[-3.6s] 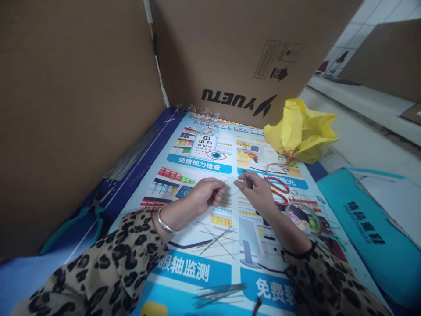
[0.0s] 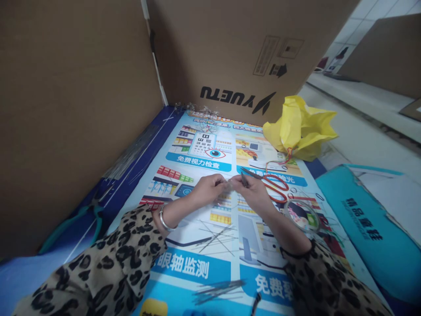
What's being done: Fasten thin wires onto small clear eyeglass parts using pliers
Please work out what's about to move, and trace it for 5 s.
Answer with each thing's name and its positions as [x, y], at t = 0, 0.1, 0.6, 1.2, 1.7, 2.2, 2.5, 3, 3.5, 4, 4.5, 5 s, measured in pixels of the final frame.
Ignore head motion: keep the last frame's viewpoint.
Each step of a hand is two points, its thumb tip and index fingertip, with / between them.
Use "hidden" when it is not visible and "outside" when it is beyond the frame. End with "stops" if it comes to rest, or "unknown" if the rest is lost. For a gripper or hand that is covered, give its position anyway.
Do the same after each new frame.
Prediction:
yellow-handled needle-nose pliers: [245, 182] [248, 178] [256, 174] [245, 180] [239, 186] [238, 183] [238, 183] [237, 184] [237, 184] stops
thin wire piece with small clear part: [228, 183] [228, 180] [226, 177] [223, 176] [223, 176] [222, 174] [221, 177] [222, 177] [222, 177] stops
left hand: [227, 184]/[226, 189] [227, 182]/[225, 188] [221, 173]/[225, 177] [219, 170]/[223, 173] [220, 170]/[223, 172] [218, 170]/[222, 169] [220, 173]/[224, 172] [221, 173]/[225, 173] [221, 173]/[225, 173] [225, 176]/[224, 180] [222, 171]/[224, 175] [220, 174]/[225, 171]
right hand: [232, 182]/[231, 183] [236, 177]/[233, 180] [250, 169]/[243, 174] [231, 183]/[231, 184] [230, 185]/[231, 188] [240, 184]/[242, 185] [241, 186]/[243, 184] [241, 186]/[241, 185] [242, 186]/[242, 187] [240, 185]/[241, 187] [236, 185]/[242, 187] [234, 184]/[237, 188]

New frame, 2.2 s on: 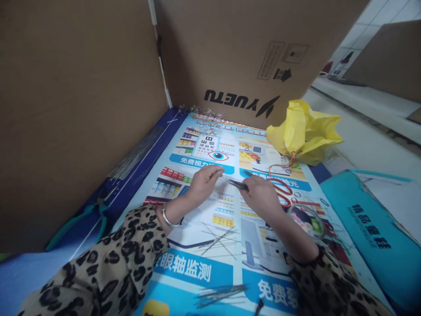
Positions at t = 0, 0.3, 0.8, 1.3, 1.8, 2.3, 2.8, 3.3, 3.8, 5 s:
yellow-handled needle-nose pliers: [241, 186] [241, 186] [240, 187] [240, 187] [241, 187] [243, 187] [244, 188] [240, 187] [239, 188] [253, 184]
left hand: [221, 172]/[226, 172] [224, 175]/[228, 174] [224, 176]/[228, 176] [224, 176]/[228, 176] [228, 179]/[227, 183] [226, 173]/[227, 178] [223, 177]/[229, 173] [226, 182]/[232, 178] stops
right hand: [243, 187]/[245, 188] [244, 189]/[246, 187] [244, 189]/[243, 188] [245, 189]/[245, 190] [243, 188]/[244, 190] [239, 188]/[245, 190] [237, 187]/[240, 191] [244, 189]/[244, 189] [244, 189]/[244, 190] [237, 186]/[235, 187]

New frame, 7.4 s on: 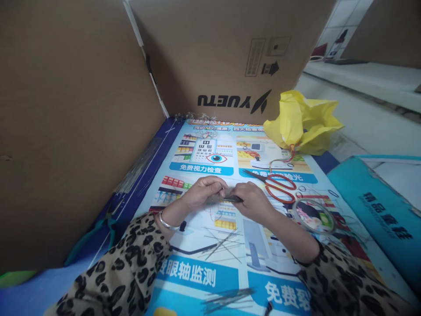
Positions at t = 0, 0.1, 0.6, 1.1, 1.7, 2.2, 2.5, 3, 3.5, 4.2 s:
yellow-handled needle-nose pliers: [235, 199] [236, 199] [238, 192] [237, 188] [235, 188] [247, 182] [362, 135] [345, 225] [352, 255] [384, 252]
thin wire piece with small clear part: [222, 194] [222, 193] [223, 186] [222, 181] [222, 184] [220, 178] [228, 190] stops
left hand: [222, 184]/[226, 191] [221, 184]/[226, 190] [220, 179]/[225, 181] [220, 181]/[226, 177] [221, 184]/[227, 180] [218, 179]/[219, 176] [223, 188]/[224, 187] stops
right hand: [232, 198]/[232, 200] [234, 196]/[234, 198] [237, 193]/[238, 193] [240, 189]/[242, 190] [240, 192]/[241, 191] [251, 185]/[252, 184] [332, 153]/[337, 159] [353, 236]/[355, 242] [362, 263]/[342, 254] [378, 259]/[373, 260]

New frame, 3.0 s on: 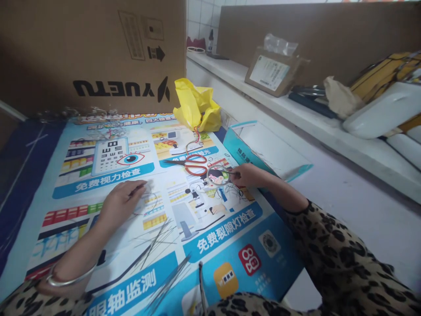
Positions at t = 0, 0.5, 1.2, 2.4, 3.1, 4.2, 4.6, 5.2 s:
yellow-handled needle-nose pliers: [232, 174] [238, 189] [246, 180] [169, 164] [157, 176] [139, 193] [141, 191] [142, 191]
thin wire piece with small clear part: [147, 187] [148, 187] [148, 189] [146, 184] [136, 188] [124, 183] stops
left hand: [145, 189]/[147, 185] [144, 189]/[146, 185] [144, 189]/[147, 185] [136, 186]/[146, 185] [131, 186]/[129, 199] [115, 184]/[126, 180] [117, 185]/[128, 183] [120, 185]/[130, 184]
right hand: [235, 178]/[237, 181] [242, 191]/[235, 192] [245, 185]/[244, 187] [155, 177]/[161, 176] [143, 185]/[148, 189] [134, 196]/[145, 215] [136, 195]/[147, 211] [135, 196]/[149, 208]

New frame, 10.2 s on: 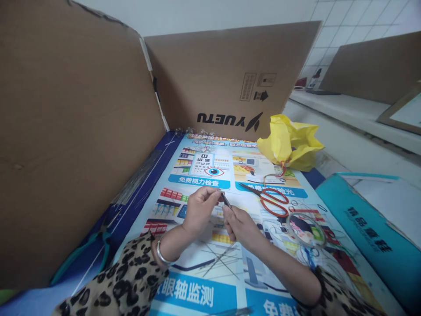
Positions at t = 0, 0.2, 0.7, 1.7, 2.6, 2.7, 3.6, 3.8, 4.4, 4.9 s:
yellow-handled needle-nose pliers: [228, 205] [229, 204] [228, 204] [227, 205] [227, 204] [227, 204] [227, 205] [236, 202] stops
left hand: [219, 192]/[221, 195] [220, 193]/[224, 195] [219, 196]/[221, 198] [217, 196]/[220, 198] [217, 197]/[220, 198] [217, 196]/[220, 198] [215, 193]/[218, 197] [210, 189]/[213, 192] [216, 200]/[215, 204] [212, 196]/[218, 193]
right hand: [223, 206]/[227, 222] [224, 205]/[228, 221] [225, 205]/[229, 222] [223, 207]/[227, 222] [223, 207]/[226, 221] [223, 207]/[225, 221] [223, 208]/[228, 221] [230, 204]/[237, 212] [239, 204]/[246, 201] [244, 204]/[246, 204]

